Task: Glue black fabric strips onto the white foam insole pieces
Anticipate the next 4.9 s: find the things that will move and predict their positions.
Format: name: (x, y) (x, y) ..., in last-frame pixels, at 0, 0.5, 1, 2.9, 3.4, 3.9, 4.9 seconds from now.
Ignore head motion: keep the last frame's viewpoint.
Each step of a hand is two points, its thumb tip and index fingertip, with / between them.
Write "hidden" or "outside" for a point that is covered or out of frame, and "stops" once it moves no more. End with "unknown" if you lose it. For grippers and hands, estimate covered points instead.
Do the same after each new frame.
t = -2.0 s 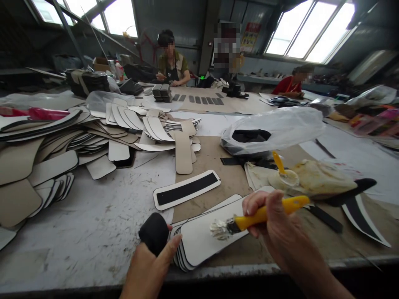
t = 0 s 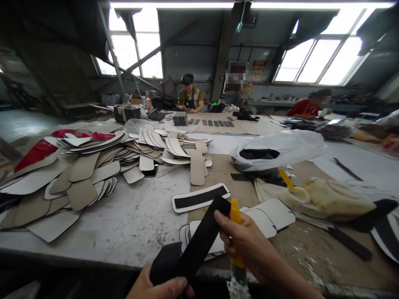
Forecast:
yellow-handled glue brush: (236, 245) (288, 246) (267, 230) (283, 225) (287, 225) (297, 231) (273, 214)
bundle of black fabric strips: (173, 228) (174, 232) (184, 223) hidden hidden (163, 236) hidden
white foam insole piece: (221, 233) (221, 233) (221, 233) (217, 233) (217, 237) (228, 246) (211, 215)
black fabric strip: (203, 238) (231, 233) (226, 235) (216, 233) (216, 237) (226, 245) (210, 216)
right hand: (216, 213)/(225, 226) (261, 223)/(271, 240) (260, 224)/(260, 224) (263, 217)/(274, 233) (268, 218)/(273, 229) (274, 224)/(273, 235) (259, 190)/(257, 209)

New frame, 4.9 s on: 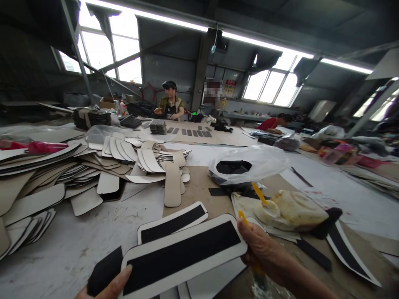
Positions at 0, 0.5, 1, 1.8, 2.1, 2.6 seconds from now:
yellow-handled glue brush: (252, 252) (236, 225) (226, 214) (252, 232) (258, 258) (270, 250)
bundle of black fabric strips: hidden hidden (110, 244) (150, 263) (167, 271) (152, 276)
white foam insole piece: (184, 255) (180, 250) (174, 228) stops
black fabric strip: (183, 255) (180, 249) (174, 227) stops
white foam insole piece: (215, 280) (215, 280) (215, 280) (215, 280) (215, 280) (218, 268)
right hand: (236, 221)/(236, 243) (218, 220)/(221, 229) (205, 198)/(215, 210) (254, 199)/(243, 216) (261, 231)/(256, 243) (258, 240)/(262, 241)

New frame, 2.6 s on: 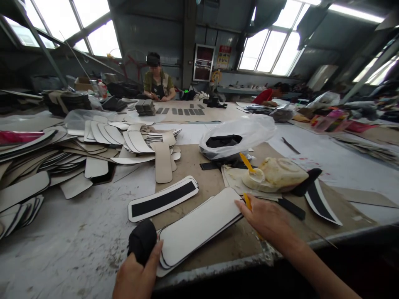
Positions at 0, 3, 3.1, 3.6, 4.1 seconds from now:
white foam insole piece: (200, 226) hidden hidden hidden (194, 236)

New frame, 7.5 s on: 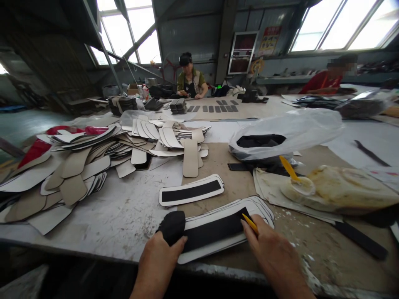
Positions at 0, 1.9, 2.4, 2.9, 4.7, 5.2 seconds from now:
yellow-handled glue brush: (251, 224) (262, 218) (267, 215) (289, 225) (284, 215) (282, 220)
white foam insole piece: (215, 231) (212, 233) (215, 233) (216, 230) (193, 216) (196, 215)
black fabric strip: (215, 229) (211, 231) (213, 232) (212, 228) (192, 215) (195, 214)
right hand: (245, 224)/(249, 228) (259, 217)/(259, 223) (256, 216)/(262, 214) (260, 210)/(284, 221) (253, 193)/(261, 207) (253, 193)/(260, 204)

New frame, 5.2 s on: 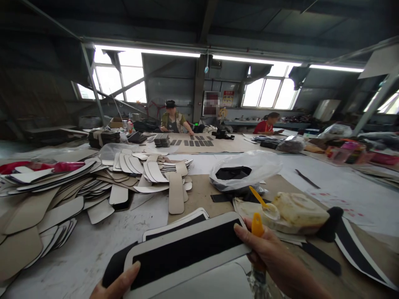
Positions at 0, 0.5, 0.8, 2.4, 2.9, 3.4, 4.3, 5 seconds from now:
yellow-handled glue brush: (257, 245) (244, 232) (235, 219) (234, 219) (236, 221) (219, 203) (202, 205) (259, 282)
bundle of black fabric strips: hidden (119, 259) (120, 249) hidden (117, 257) (119, 234) (131, 229) hidden
white foam insole piece: (188, 256) (185, 245) (187, 237) (175, 243) (185, 239) (172, 216) (176, 229) (175, 228)
black fabric strip: (188, 254) (185, 244) (186, 236) (175, 242) (185, 237) (172, 215) (175, 227) (175, 228)
white foam insole piece: (215, 285) (215, 285) (215, 285) (215, 285) (215, 285) (215, 285) (215, 285) (199, 294)
right hand: (234, 223)/(242, 233) (224, 215)/(234, 227) (217, 213)/(226, 220) (214, 215)/(224, 226) (215, 215)/(225, 225) (205, 193)/(213, 200) (200, 207)/(204, 207) (245, 275)/(257, 297)

